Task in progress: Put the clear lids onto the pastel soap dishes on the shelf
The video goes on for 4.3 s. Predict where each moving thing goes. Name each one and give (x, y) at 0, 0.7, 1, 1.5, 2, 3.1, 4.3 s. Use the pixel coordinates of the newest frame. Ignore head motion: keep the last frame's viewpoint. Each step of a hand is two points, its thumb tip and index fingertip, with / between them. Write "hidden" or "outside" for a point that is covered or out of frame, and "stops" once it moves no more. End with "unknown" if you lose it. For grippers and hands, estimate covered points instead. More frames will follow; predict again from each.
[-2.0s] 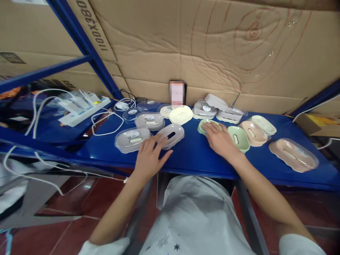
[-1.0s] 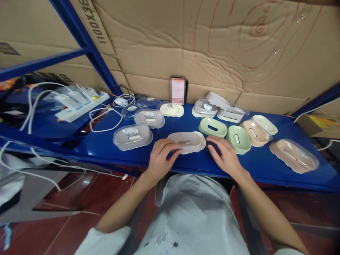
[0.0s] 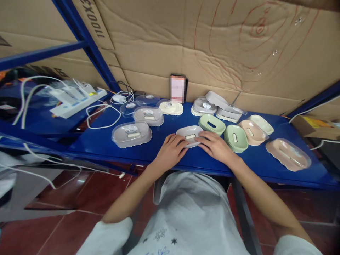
lilac slotted soap dish: (190, 135) (191, 141) (192, 144) (191, 144) (181, 138) (169, 129) (169, 129)
clear lid with sticker: (171, 107) (173, 106) (190, 139) (192, 141) (181, 135) (169, 126) (169, 126)
cream soap dish tray: (171, 109) (171, 109) (171, 109) (171, 109) (171, 109) (196, 147) (199, 157)
green slotted soap dish: (212, 125) (212, 125) (212, 125) (212, 125) (212, 125) (206, 130) (197, 147)
left hand: (186, 148)/(189, 144) (185, 151)/(186, 149) (185, 152)/(186, 135) (187, 154)/(189, 136) (182, 146)/(185, 139) (186, 157)/(191, 147) unknown
right hand: (200, 145)/(195, 141) (177, 114)/(177, 104) (206, 149)/(200, 134) (202, 153)/(194, 141) (187, 122)/(180, 118) (212, 142)/(207, 136) (201, 163)/(195, 152)

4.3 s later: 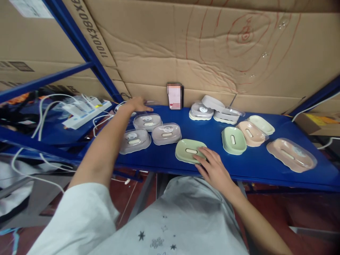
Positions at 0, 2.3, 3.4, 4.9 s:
green slotted soap dish: (191, 151) (185, 122) stops
clear lid with sticker: hidden (136, 114) (194, 155) (196, 139)
green slotted soap dish: (234, 140) (234, 140) (223, 127) (219, 135)
cream soap dish tray: hidden hidden (219, 141) (201, 152)
right hand: (198, 166)/(192, 156) (213, 135)/(214, 124) (230, 137)/(226, 130) (224, 147)/(221, 140)

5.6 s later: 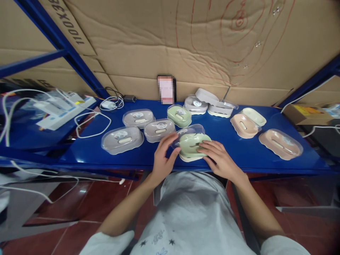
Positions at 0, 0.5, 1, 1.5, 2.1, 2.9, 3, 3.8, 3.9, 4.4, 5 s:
clear lid with sticker: (189, 134) (192, 139) (191, 141) (193, 142) (192, 143) (195, 144) (197, 143) (144, 103) stops
green slotted soap dish: (194, 145) (193, 151) (192, 146) (193, 146) (192, 147) (195, 148) (197, 147) (145, 106) stops
lilac slotted soap dish: (207, 96) (207, 96) (207, 96) (207, 96) (207, 96) (207, 96) (207, 96) (207, 96) (207, 96) (210, 102) (204, 132)
left hand: (178, 148)/(178, 137) (182, 150)/(183, 139) (183, 151)/(184, 141) (187, 153)/(190, 144) (190, 156)/(192, 147) (194, 159)/(194, 145) (194, 158)/(197, 143) (144, 98)/(137, 100) (146, 96)/(139, 99) (196, 128)/(197, 129) (198, 141)/(202, 135)
right hand: (204, 158)/(196, 152) (203, 162)/(198, 156) (203, 157)/(200, 150) (204, 155)/(202, 139) (204, 156)/(202, 141) (206, 156)/(204, 144) (209, 155)/(206, 144) (205, 153)/(201, 148) (206, 146)/(202, 142) (213, 111)/(211, 105) (206, 134)/(204, 134)

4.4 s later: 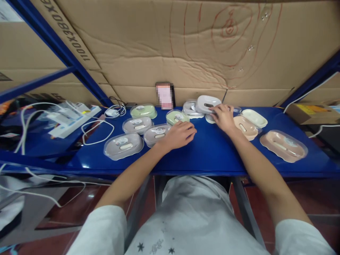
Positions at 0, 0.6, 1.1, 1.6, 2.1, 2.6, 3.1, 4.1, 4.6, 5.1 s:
lilac slotted soap dish: (208, 105) (202, 135) (203, 138) (197, 120) (209, 128) (210, 133) (212, 136) (205, 140) stops
lilac slotted soap dish: (218, 112) (218, 112) (215, 116) (218, 117) (213, 119) stops
cream soap dish tray: (210, 119) (210, 119) (210, 119) (207, 128) (210, 141) (211, 143) (213, 146) hidden hidden hidden
clear lid with sticker: (235, 110) (235, 110) (235, 110) (235, 110) (235, 110) (235, 110) (235, 110) (224, 111) (212, 119) (201, 137)
left hand: (194, 132)/(195, 132) (197, 144)/(201, 138) (197, 146)/(199, 143) (195, 131)/(194, 127) (200, 134)/(206, 132) (201, 140)/(204, 138) (203, 142)/(208, 140) (196, 148)/(200, 146) (201, 151)/(200, 123) (202, 151)/(201, 123)
right hand: (211, 113)/(209, 108) (204, 137)/(203, 137) (217, 119)/(214, 115) (213, 130)/(211, 130) (222, 121)/(215, 121) (218, 124)/(216, 129) (215, 133)/(215, 133) (218, 115)/(219, 107) (214, 124)/(213, 110) (204, 147)/(200, 131)

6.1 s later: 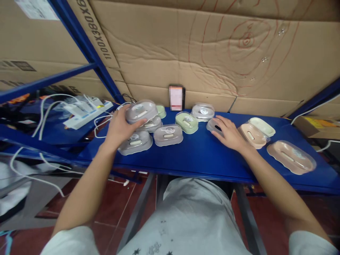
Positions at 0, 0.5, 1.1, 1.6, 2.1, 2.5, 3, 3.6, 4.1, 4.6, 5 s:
lilac slotted soap dish: (142, 113) (145, 120) stops
clear lid with sticker: (203, 110) (202, 111) (220, 105) (229, 117) (229, 117) (229, 117) (229, 117) (229, 117) (229, 117) (229, 117) (224, 117)
clear lid with sticker: hidden hidden (212, 119) (210, 120) (210, 120) (226, 117) stops
lilac slotted soap dish: (203, 113) (202, 114) (211, 118) (209, 117) (207, 116) (207, 115) (227, 101) (225, 141) (199, 149) stops
cream soap dish tray: (202, 119) (202, 119) (202, 119) (202, 119) (202, 119) (202, 119) (208, 117) (223, 146) (199, 151) (194, 149) (194, 150)
left hand: (149, 120)/(134, 105) (148, 125)/(134, 108) (201, 139)/(205, 131) (210, 145)/(211, 142) (209, 147)/(212, 142) (209, 147)/(211, 142) (207, 131)/(215, 124) (205, 166)/(211, 157) (192, 162)/(197, 152) (192, 162)/(196, 149) (192, 162)/(194, 155)
right hand: (213, 131)/(211, 118) (201, 111)/(202, 103) (219, 111)/(220, 105) (213, 125)/(212, 110) (210, 128)/(208, 114) (210, 124)/(207, 116) (225, 109)/(224, 106) (225, 156)/(222, 145) (203, 164)/(196, 155) (208, 162)/(199, 154) (222, 131)/(220, 122)

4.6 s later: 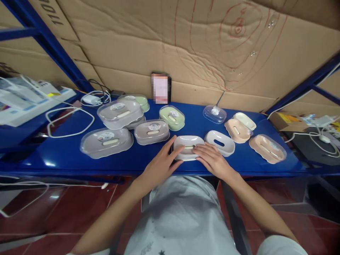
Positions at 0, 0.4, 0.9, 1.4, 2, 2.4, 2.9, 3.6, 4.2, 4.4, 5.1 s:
lilac slotted soap dish: (219, 143) (219, 143) (219, 143) (219, 143) (219, 143) (219, 143) (211, 142) (188, 148) (182, 141) (185, 143) (188, 147)
clear lid with sticker: (215, 113) (213, 112) (197, 136) (185, 151) (185, 152) (195, 121) (197, 111) stops
lilac slotted soap dish: (189, 147) (187, 147) (185, 150) (184, 153) (184, 156) (194, 124) (196, 114) stops
peach slotted soap dish: (237, 131) (237, 131) (237, 131) (237, 131) (237, 131) (237, 131) (237, 131) (226, 129) (224, 123) stops
cream soap dish tray: hidden hidden hidden hidden hidden hidden hidden hidden (211, 133) (199, 154) (186, 161)
left hand: (180, 160)/(184, 147) (181, 161)/(183, 153) (180, 162)/(175, 137) (181, 164)/(177, 137) (181, 164)/(181, 141) (178, 160)/(181, 149) (180, 165)/(186, 149) (180, 163)/(183, 158) (173, 153)/(175, 148) (174, 155)/(176, 150) (181, 166)/(183, 157)
right hand: (197, 159)/(188, 152) (211, 127)/(209, 117) (202, 149)/(198, 130) (193, 163)/(185, 146) (190, 167)/(186, 148) (194, 131)/(199, 118) (206, 155)/(204, 141) (227, 135)/(226, 131) (212, 145)/(209, 138) (204, 157)/(199, 150) (196, 164)/(189, 155)

